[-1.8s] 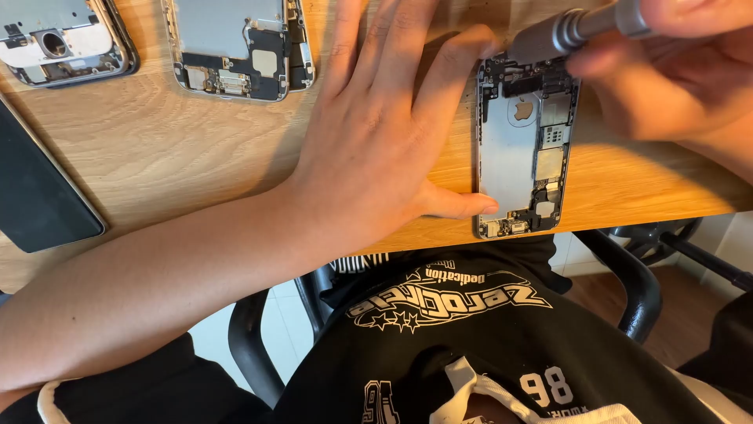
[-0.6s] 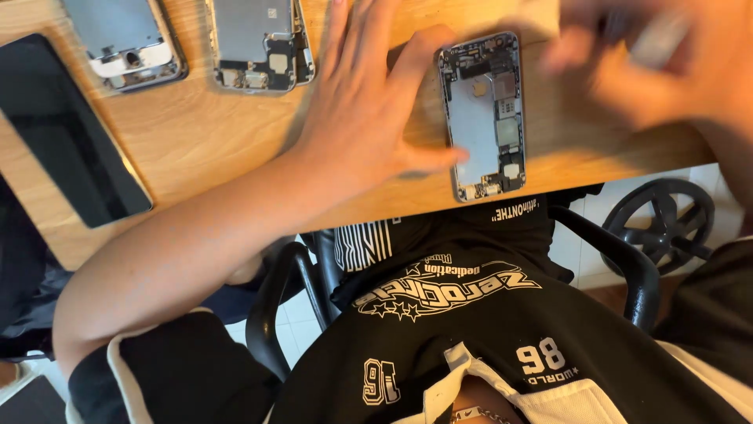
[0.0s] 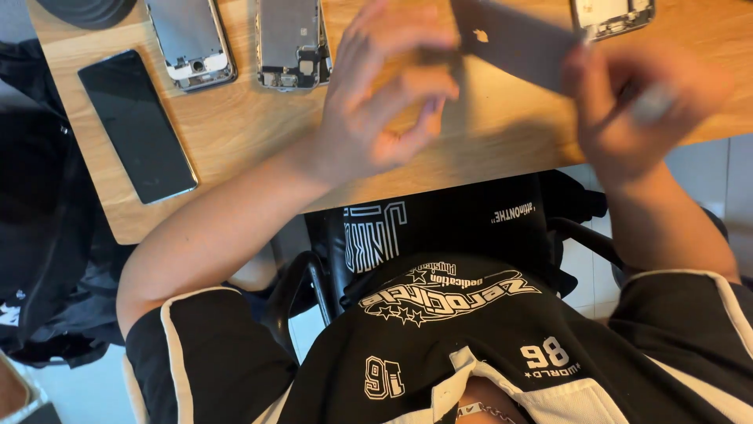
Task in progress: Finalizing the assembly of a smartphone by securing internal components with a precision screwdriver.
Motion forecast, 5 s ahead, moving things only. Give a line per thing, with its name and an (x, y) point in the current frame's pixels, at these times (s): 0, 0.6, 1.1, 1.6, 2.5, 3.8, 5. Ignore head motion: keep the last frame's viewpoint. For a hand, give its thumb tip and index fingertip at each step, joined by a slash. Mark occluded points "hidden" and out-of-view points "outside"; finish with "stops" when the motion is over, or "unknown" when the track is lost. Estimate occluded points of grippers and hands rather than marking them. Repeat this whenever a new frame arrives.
silver precision screwdriver: (649, 106) (609, 64) (599, 64) (325, 104) (501, 182) outside (453, 26)
open phone housing with logic board: (518, 42) outside outside outside stops
mostly empty silver phone housing: (288, 33) (288, 33) (288, 33) (268, 30) (444, 87) (438, 69) (438, 76)
left hand: (437, 91)/(452, 92) (441, 141)/(456, 149) (457, 146)/(444, 160) (441, 173)/(425, 191) (443, 103)/(446, 52) (459, 170)/(417, 35) (455, 171)/(419, 41)
right hand: (583, 44)/(602, 96) (606, 9)/outside (582, 13)/(576, 9) (308, 105)/(302, 46) (488, 135)/(466, 127) (444, 24)/outside (451, 59)/outside

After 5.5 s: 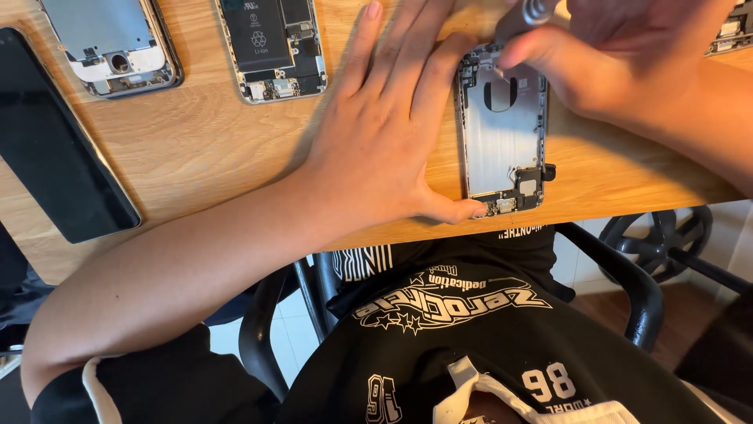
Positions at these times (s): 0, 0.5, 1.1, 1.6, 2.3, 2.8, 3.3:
silver precision screwdriver: (532, 14) (528, 20) (534, 21) (536, 25) (554, 4) (549, 3) (560, 12)
left hand: (485, 213)/(458, 31) (485, 216)/(459, 32) (487, 217)/(458, 37) (482, 214)/(461, 35) (500, 121)/(477, 66) (487, 94)/(488, 98) (489, 188)/(476, 36)
right hand: (501, 42)/outside (534, 38)/outside (569, 13)/outside (513, 84)/outside (534, 31)/(535, 18) (530, 22)/(532, 24) (534, 31)/(538, 28)

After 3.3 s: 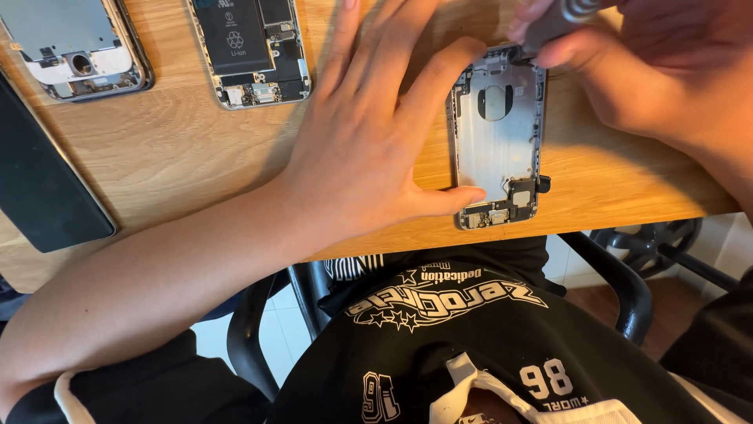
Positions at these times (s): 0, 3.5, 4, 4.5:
silver precision screwdriver: (565, 16) hidden (606, 45) (601, 34)
left hand: (486, 197)/(476, 41) (475, 182)/(497, 68) (476, 183)/(499, 69) (475, 180)/(492, 69)

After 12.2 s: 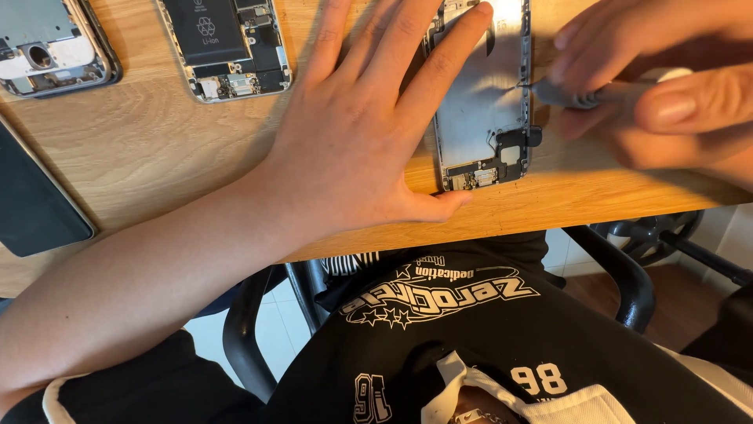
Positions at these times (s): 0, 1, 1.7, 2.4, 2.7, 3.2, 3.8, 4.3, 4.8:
silver precision screwdriver: (585, 94) (579, 76) (579, 69) (563, 56) (590, 18) (603, 22) (563, 124) (615, 150) (575, 132)
left hand: (468, 195)/(482, 11) (473, 201)/(482, 8) (472, 200)/(481, 13) (471, 199)/(481, 14) (475, 199)/(485, 20) (489, 84)/(471, 80) (475, 196)/(501, 37) (471, 200)/(502, 39) (480, 204)/(522, 59)
right hand: (652, 126)/(598, 104) (596, 67)/(643, 58) (618, 58)/(644, 53) (568, 106)/(619, 22) (550, 39)/(548, 38) (564, 64)/(558, 39) (556, 156)/(576, 146) (634, 183)/(572, 156) (576, 161)/(613, 155)

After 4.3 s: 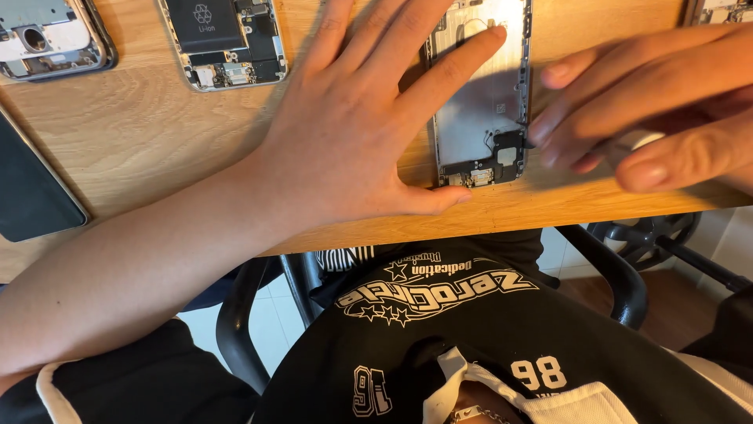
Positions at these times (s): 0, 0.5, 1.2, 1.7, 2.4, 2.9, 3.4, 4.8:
silver precision screwdriver: (612, 146) (572, 129) (568, 123) (561, 109) (556, 103) (570, 94) (560, 109) (540, 143)
left hand: (469, 195)/(502, 33) (477, 200)/(522, 54) (473, 202)/(520, 51) (474, 202)/(520, 56) (485, 173)/(491, 87) (489, 164)/(499, 101) (479, 91)/(469, 86) (477, 201)/(539, 11)
right hand: (630, 179)/(569, 152) (573, 158)/(610, 151) (632, 155)/(581, 112) (574, 146)/(590, 111) (545, 129)/(581, 69) (552, 128)/(632, 50) (553, 121)/(535, 117) (538, 178)/(568, 163)

